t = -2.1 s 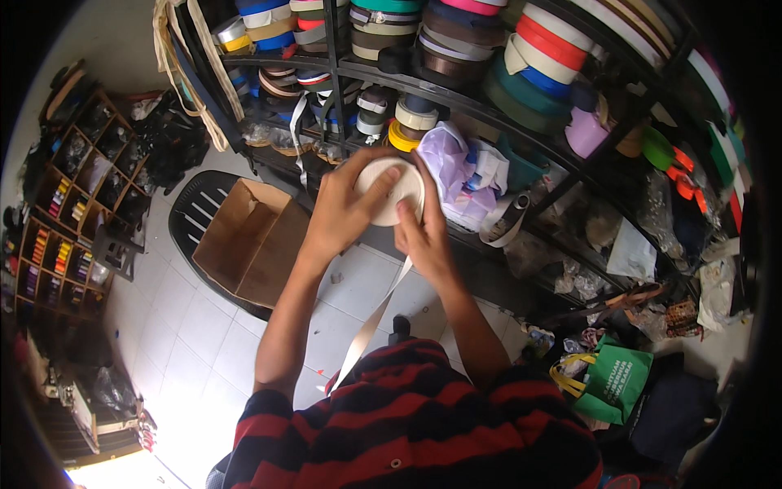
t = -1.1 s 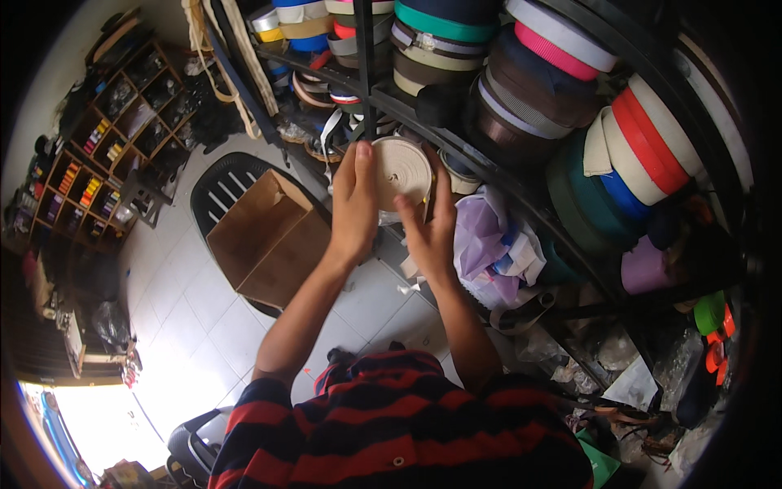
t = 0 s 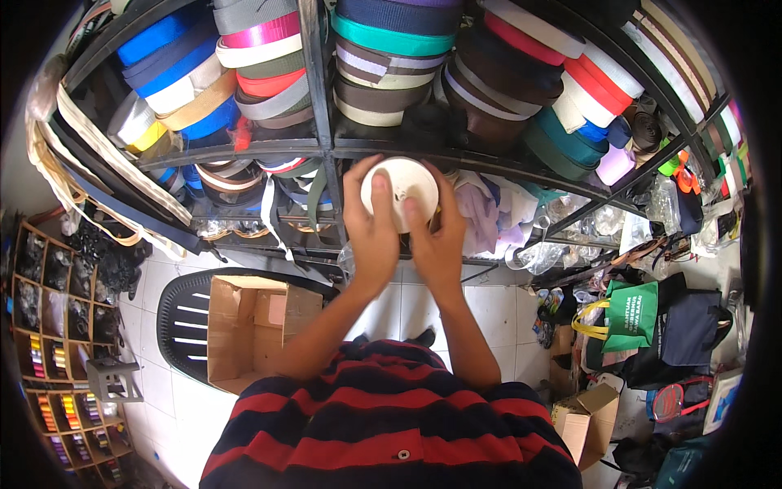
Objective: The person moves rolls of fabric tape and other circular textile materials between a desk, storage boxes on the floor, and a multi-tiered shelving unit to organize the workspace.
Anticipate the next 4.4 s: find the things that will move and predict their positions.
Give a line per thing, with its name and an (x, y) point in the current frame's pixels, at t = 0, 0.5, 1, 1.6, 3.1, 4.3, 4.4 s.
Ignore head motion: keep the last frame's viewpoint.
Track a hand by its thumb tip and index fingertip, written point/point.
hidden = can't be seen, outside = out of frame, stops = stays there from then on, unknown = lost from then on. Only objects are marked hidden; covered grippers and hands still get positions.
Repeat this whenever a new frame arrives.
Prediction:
cream webbing roll: (400, 194) (372, 206) (377, 229) (333, 266) (336, 260) (325, 268) (331, 271)
left hand: (382, 175)/(371, 159) (341, 188)/(342, 177) (355, 227)/(352, 205) (305, 256)/(312, 247) (316, 239)/(326, 231) (303, 256)/(310, 238) (305, 256)/(314, 247)
right hand: (408, 196)/(433, 160) (371, 224)/(406, 176) (379, 242)/(400, 200) (334, 272)/(338, 235) (347, 265)/(354, 228) (343, 277)/(346, 233) (348, 273)/(346, 237)

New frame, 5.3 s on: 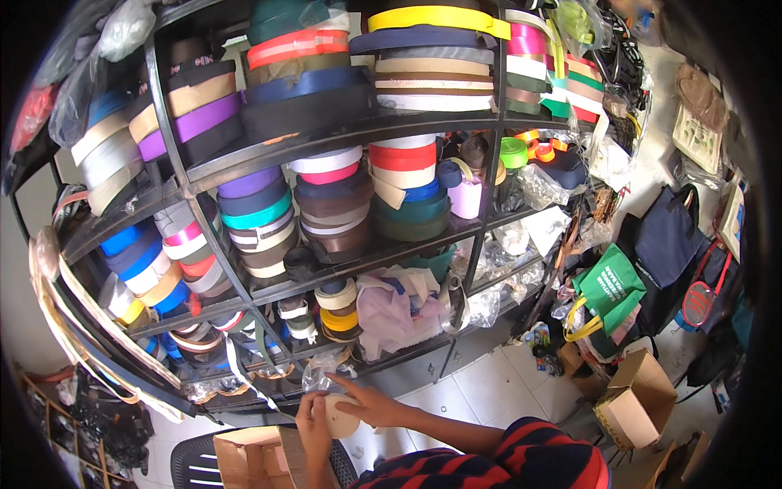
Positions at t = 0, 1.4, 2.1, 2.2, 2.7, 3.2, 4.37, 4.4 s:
cream webbing roll: (338, 414) (479, 438) (459, 458) (463, 456) (503, 446) (514, 430) (464, 456) (462, 453)
left hand: (318, 398)/(326, 395) (468, 421)/(468, 419) (456, 442)/(454, 437) (460, 440)/(460, 436) (502, 433)/(502, 432) (512, 414)/(511, 410) (444, 443)/(445, 433) (440, 443)/(440, 433)
right hand: (337, 407)/(325, 376) (485, 440)/(485, 419) (467, 457)/(467, 443) (468, 459)/(468, 445) (501, 447)/(505, 412) (517, 439)/(522, 410) (477, 451)/(472, 430) (478, 449)/(475, 427)

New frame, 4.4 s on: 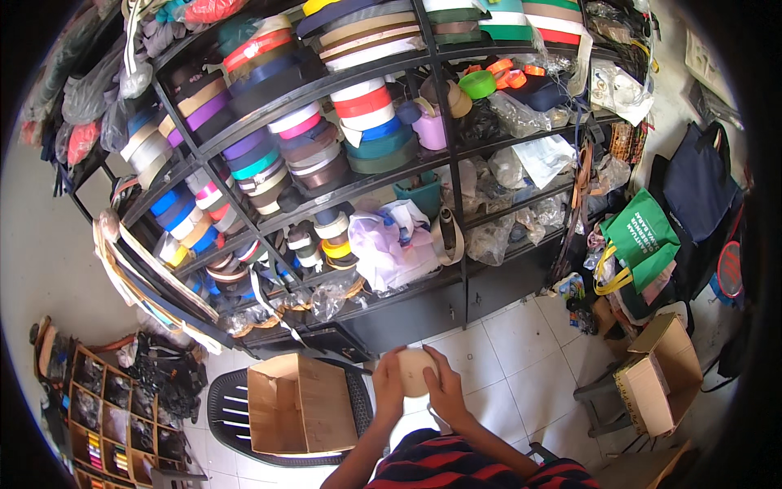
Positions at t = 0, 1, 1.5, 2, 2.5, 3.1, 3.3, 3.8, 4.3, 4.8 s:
cream webbing roll: (414, 372) (454, 354) (410, 331) (363, 273) (334, 241) (304, 203) (299, 206) (301, 207) (359, 216) (351, 230)
small black webbing roll: (292, 199) (292, 199) (292, 199) (292, 199) (302, 202) (283, 202) (281, 205) (273, 205) (301, 200) (302, 200)
left hand: (394, 356)/(403, 350) (454, 340)/(451, 329) (390, 328)/(393, 326) (327, 252)/(310, 239) (305, 213)/(299, 187) (290, 210)/(282, 184) (290, 212)/(279, 185) (283, 211)/(270, 186) (309, 213)/(301, 188) (315, 208)/(298, 181)
right hand: (425, 369)/(428, 346) (469, 352)/(469, 334) (418, 331)/(427, 312) (362, 271)/(377, 253) (336, 236)/(346, 226) (300, 209)/(318, 193) (290, 222)/(312, 198) (290, 222)/(316, 202) (348, 235)/(378, 217) (346, 249)/(372, 227)

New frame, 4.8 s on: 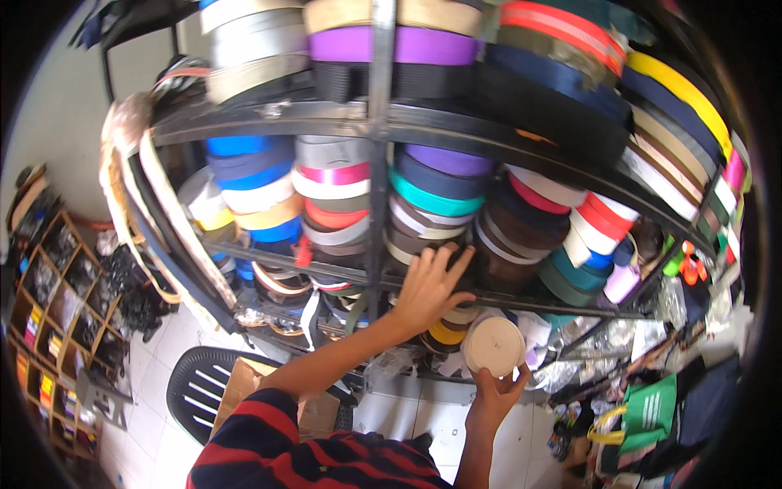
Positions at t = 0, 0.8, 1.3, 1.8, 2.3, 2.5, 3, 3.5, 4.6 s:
cream webbing roll: (495, 346) (465, 205) outside outside outside outside outside outside (214, 77)
left hand: (470, 294)/(472, 247) (434, 248)/(448, 192) outside outside outside outside outside (251, 23)/(261, 2) (193, 121)/(189, 75)
right hand: (482, 371)/(517, 355) (447, 254)/(500, 192) outside outside outside outside outside outside (198, 105)/(237, 56)

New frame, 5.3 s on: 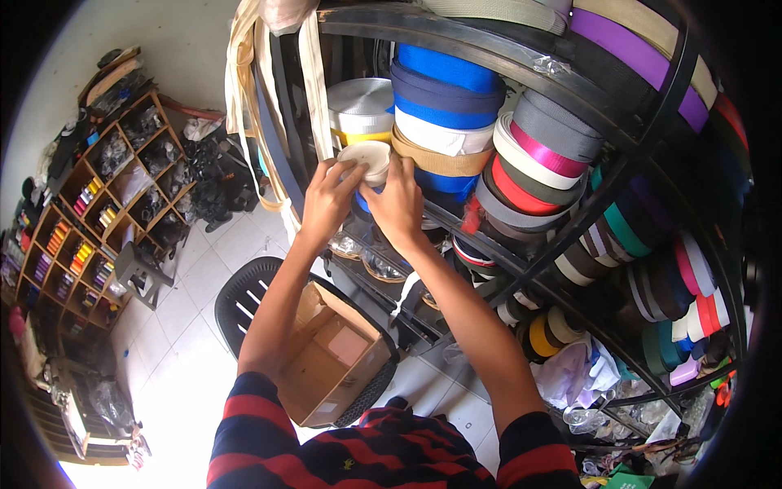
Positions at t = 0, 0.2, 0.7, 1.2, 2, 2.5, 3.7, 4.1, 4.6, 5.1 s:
left hand: (353, 186)/(366, 165) (354, 179)/(367, 159) (376, 189)/(371, 154) (483, 319)/(482, 283) outside outside unknown
right hand: (361, 182)/(391, 158) (365, 181)/(393, 157) (380, 229)/(391, 203) (523, 376)/(537, 358) outside outside outside unknown

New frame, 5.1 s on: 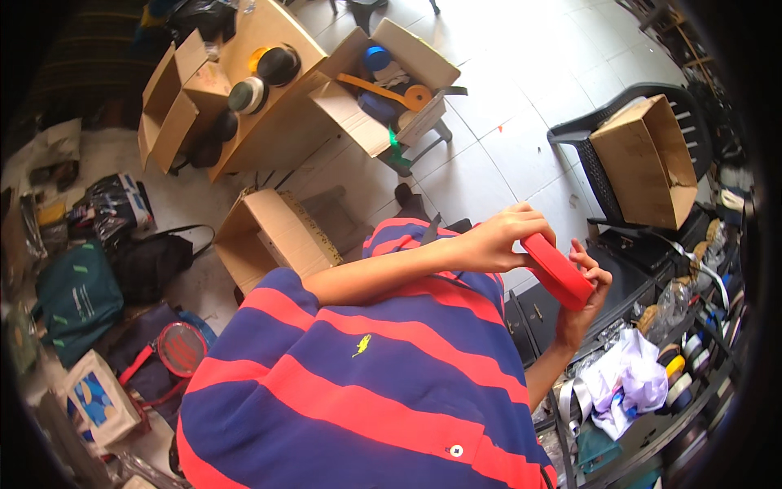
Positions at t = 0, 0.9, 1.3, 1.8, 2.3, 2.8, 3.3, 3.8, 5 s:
red webbing roll: (557, 270) (475, 186) (455, 125) (478, 130) (544, 168) (598, 236) (626, 272) (678, 308) (718, 167)
left hand: (534, 266)/(551, 242) (465, 197)/(472, 176) (442, 136)/(442, 117) (448, 128)/(462, 111) (485, 177)/(500, 169) (580, 221)/(595, 206) (616, 264)/(628, 250) (688, 299)/(687, 277) (722, 153)/(714, 155)
right hand: (564, 280)/(585, 270) (482, 196)/(486, 179) (466, 142)/(474, 129) (478, 170)/(501, 148) (547, 189)/(564, 173) (599, 248)/(618, 226) (616, 288)/(635, 282) (675, 308)/(685, 306) (731, 194)/(728, 195)

